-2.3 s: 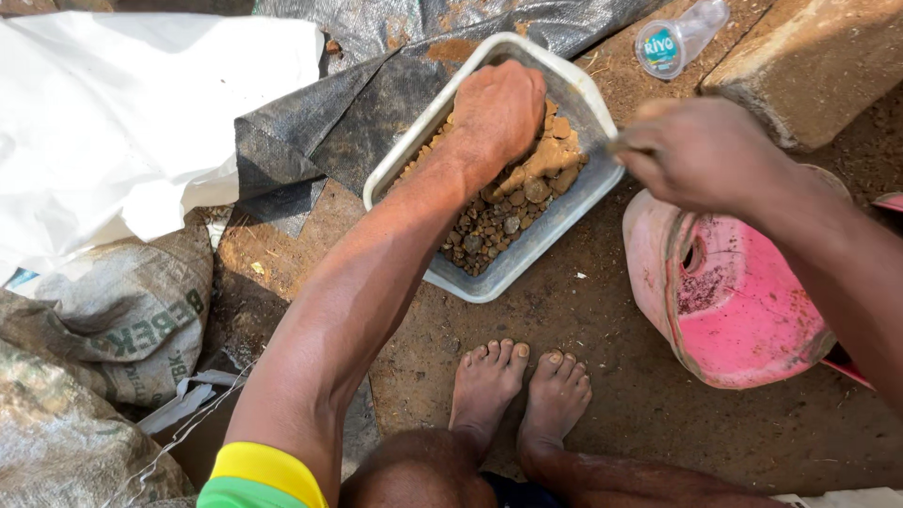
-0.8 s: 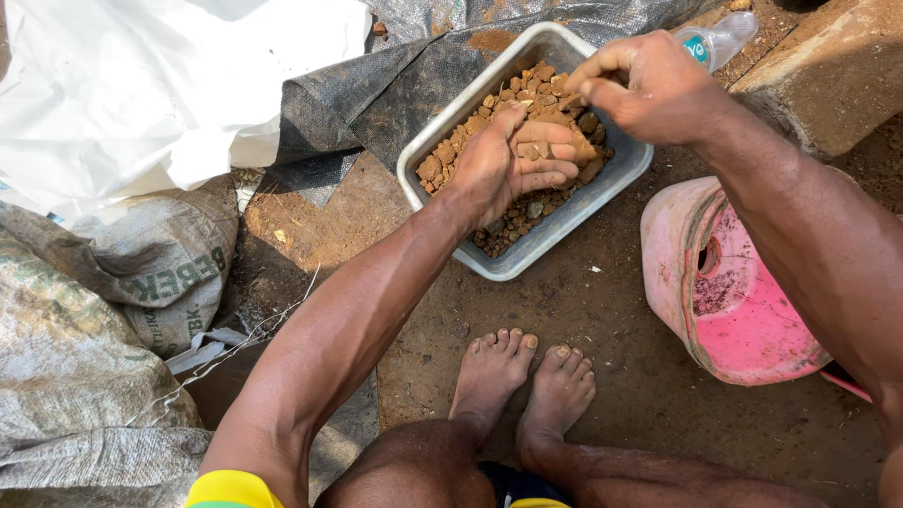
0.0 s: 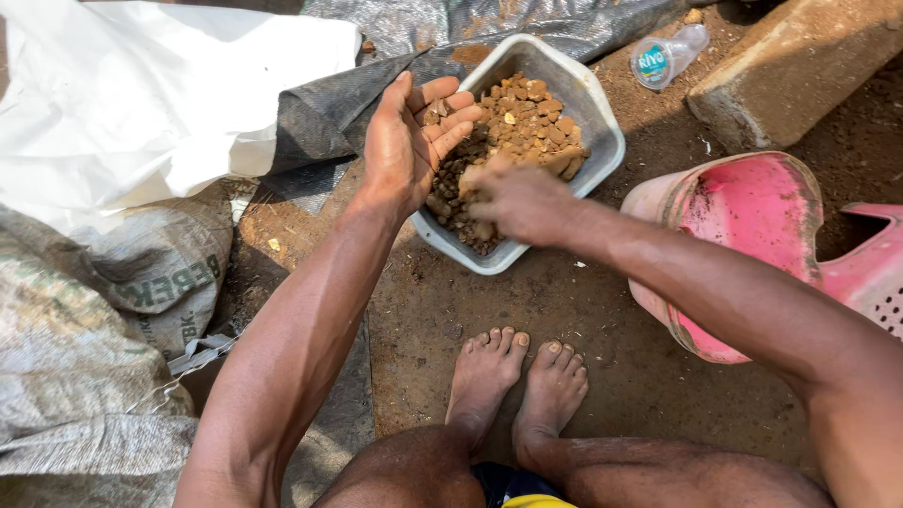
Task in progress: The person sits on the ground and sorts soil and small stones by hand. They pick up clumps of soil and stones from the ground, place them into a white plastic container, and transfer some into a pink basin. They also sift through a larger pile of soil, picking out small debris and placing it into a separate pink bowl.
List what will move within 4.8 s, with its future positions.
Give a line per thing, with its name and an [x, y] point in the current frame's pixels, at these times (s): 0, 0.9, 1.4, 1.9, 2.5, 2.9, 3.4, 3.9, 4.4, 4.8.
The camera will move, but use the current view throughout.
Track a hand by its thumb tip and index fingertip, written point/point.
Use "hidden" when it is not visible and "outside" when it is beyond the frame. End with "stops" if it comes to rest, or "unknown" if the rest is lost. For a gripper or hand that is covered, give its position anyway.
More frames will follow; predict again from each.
left hand: [399, 79]/[447, 84] [377, 81]/[420, 87] [414, 82]/[451, 95] [426, 72]/[489, 94] [561, 96]/[588, 133] [640, 76]/[645, 123] [743, 12]/[780, 81] outside/[808, 41] outside outside
right hand: [487, 217]/[479, 227] [452, 213]/[448, 176] [556, 177]/[530, 165] [514, 128]/[522, 101] [577, 157]/[585, 147] [634, 151]/[642, 120] [759, 118]/[774, 85] [819, 73]/[823, 54] outside [898, 7]/outside

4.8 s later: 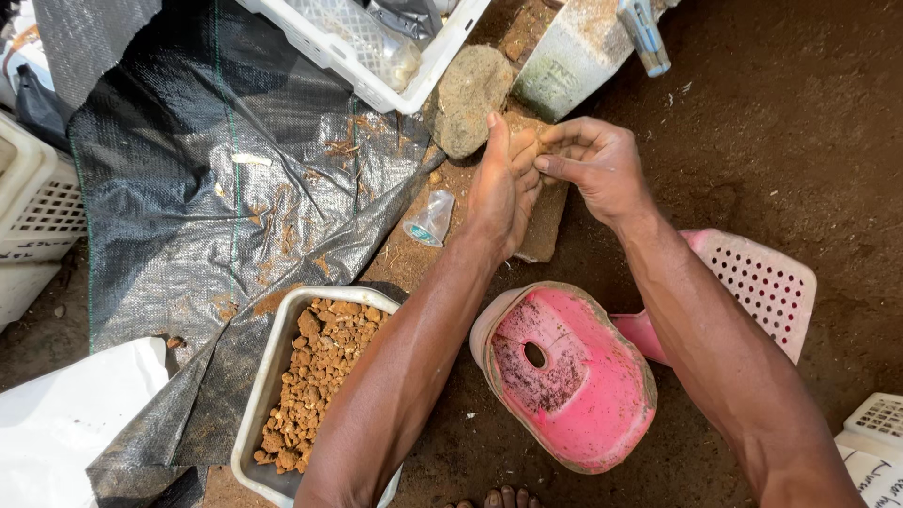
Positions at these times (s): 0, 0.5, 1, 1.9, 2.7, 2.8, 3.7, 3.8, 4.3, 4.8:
pink plastic basin with oval hole: [563, 375] [563, 375] [563, 375] [563, 375] [601, 390] [612, 359] [640, 289] [647, 281] [702, 205] [661, 200]
pink perforated plastic stool: [741, 294] [741, 294] [741, 294] [741, 294] [741, 294] [741, 294] [774, 349] [821, 382] [758, 296] [842, 402]
left hand: [487, 119]/[536, 134] [561, 164]/[538, 141] [589, 245]/[562, 185] [570, 229]/[563, 191] [405, 223]/[412, 208] [434, 242]/[437, 240] [546, 312]/[546, 309] [555, 308]/[552, 303] [620, 222]/[630, 209] [594, 216]/[570, 185]
right hand: [545, 160]/[548, 139] [606, 30]/[609, 15] [605, 2]/outside [600, 199]/[592, 185] [650, 415]/[643, 384] [650, 401]/[644, 377] [797, 377]/[799, 358] [852, 407]/[850, 386] [802, 333]/[802, 321] [829, 411]/[778, 391]

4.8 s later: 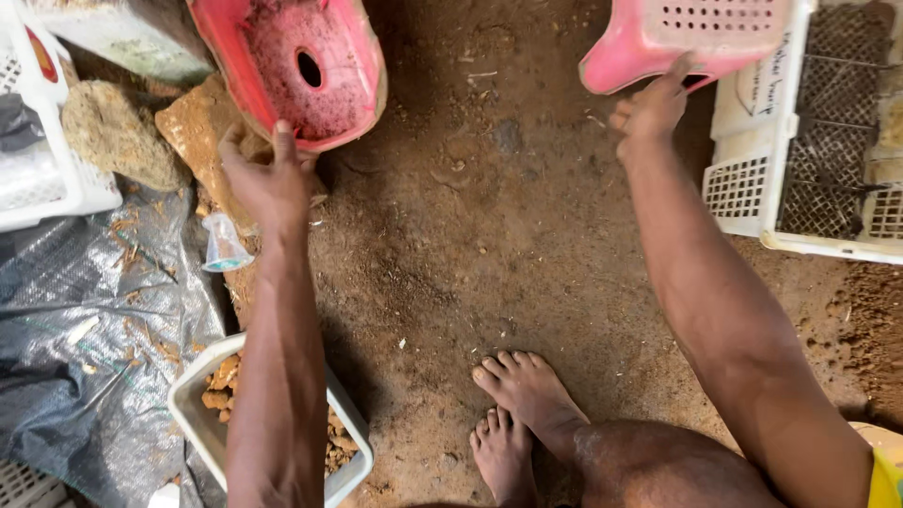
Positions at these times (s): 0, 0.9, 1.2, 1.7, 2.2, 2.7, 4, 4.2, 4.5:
pink plastic basin with oval hole: [292, 63] [301, 80] stops
left hand: [278, 130]/[243, 124] [370, 222]/[360, 217] [373, 232]/[367, 224] [400, 235]/[394, 231] [428, 238]/[429, 236] [452, 225]/[461, 235] [510, 222]/[506, 220] [496, 209]/[515, 223] [493, 212]/[523, 233]
right hand: [686, 56]/[648, 77] [489, 82]/[470, 52] [481, 83]/[473, 63] [494, 78]/[486, 86] [472, 166]/[467, 173] [555, 164]/[543, 152] [661, 153]/[670, 150] [581, 196]/[581, 199] [511, 257]/[511, 250]

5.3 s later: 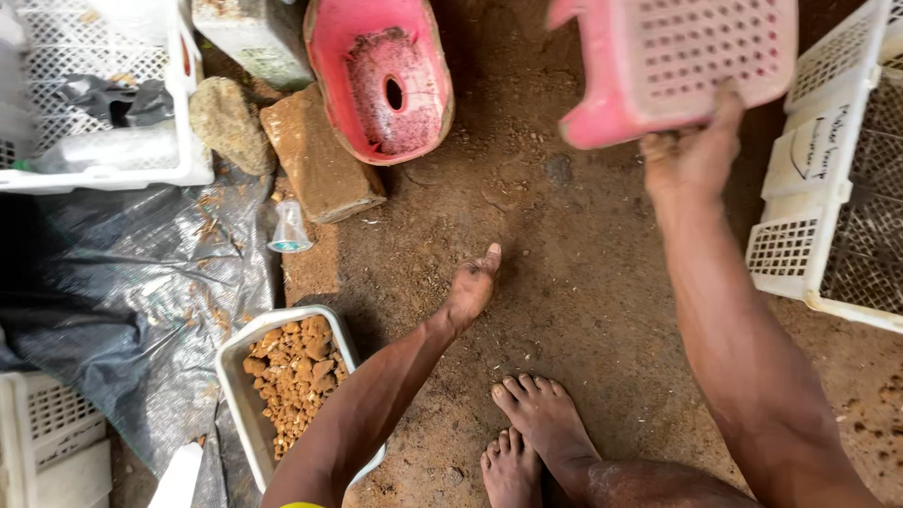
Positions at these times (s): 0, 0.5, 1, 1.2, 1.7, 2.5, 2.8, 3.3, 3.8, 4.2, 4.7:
pink perforated plastic stool: [684, 63] [382, 18] [551, 93] [551, 93] hidden hidden hidden hidden hidden hidden hidden
left hand: [494, 259]/[498, 268] [472, 260]/[479, 260] [553, 234]/[536, 241] [574, 232]/[547, 275] [742, 240]/[696, 272] outside outside outside outside outside [893, 481]/[862, 463]
right hand: [729, 86]/[693, 84] [393, 49]/[388, 57] [652, 301]/[633, 309] [714, 407]/[714, 408] outside outside outside outside outside outside outside

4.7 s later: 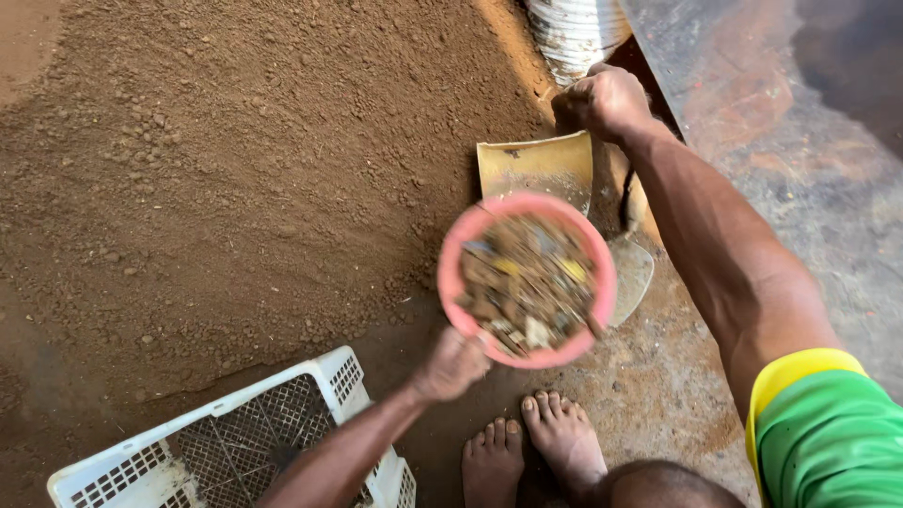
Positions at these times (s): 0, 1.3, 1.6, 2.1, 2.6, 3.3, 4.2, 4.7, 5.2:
pink bowl of debris: [526, 281] [580, 340] stops
left hand: [487, 332]/[490, 355] [402, 244]/[410, 282] [325, 249]/[351, 260] [311, 266]/[342, 256] [336, 269]/[357, 267] [341, 283]/[366, 272] [349, 286]/[374, 272] [358, 323]/[379, 320] [355, 316]/[379, 305]
right hand: [569, 106]/[569, 96] [446, 93]/[453, 91] [358, 130]/[363, 134] [337, 146]/[340, 147] [355, 195]/[351, 186] [377, 268]/[370, 271] [382, 243]/[383, 252] [412, 277]/[414, 272] [411, 286]/[416, 286]

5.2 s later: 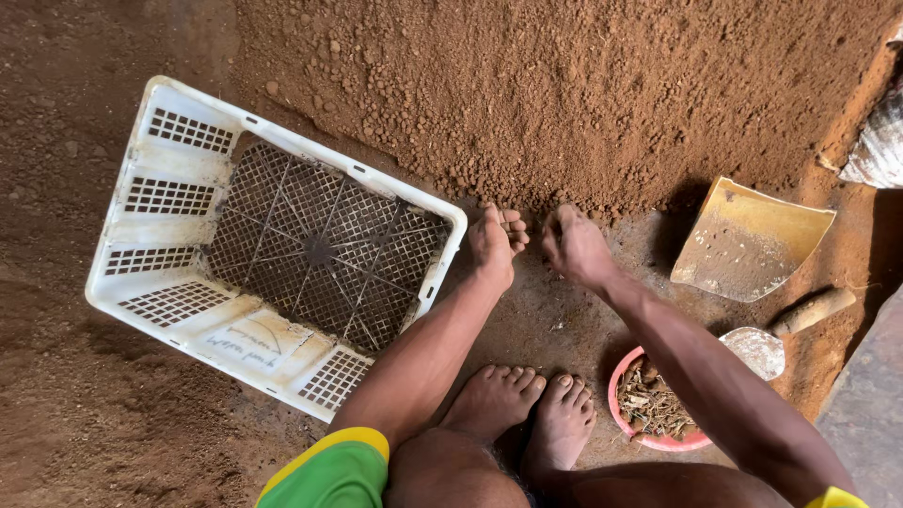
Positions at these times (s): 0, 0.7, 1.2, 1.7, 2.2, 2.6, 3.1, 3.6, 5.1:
left hand: [490, 205]/[517, 217] [472, 181]/[496, 207] [485, 162]/[508, 171] [493, 152]/[522, 160] [510, 137]/[530, 148] [502, 126]/[537, 129] [496, 131]/[526, 136] [490, 142]/[522, 147] [502, 126]/[522, 133]
right hand: [554, 228]/[553, 231] [499, 116]/[507, 111] [530, 125]/[524, 125] [570, 87]/[565, 93] [644, 64]/[644, 64] [568, 108]/[560, 111] [567, 39]/[565, 48] [569, 139]/[567, 137] [571, 119]/[556, 117]

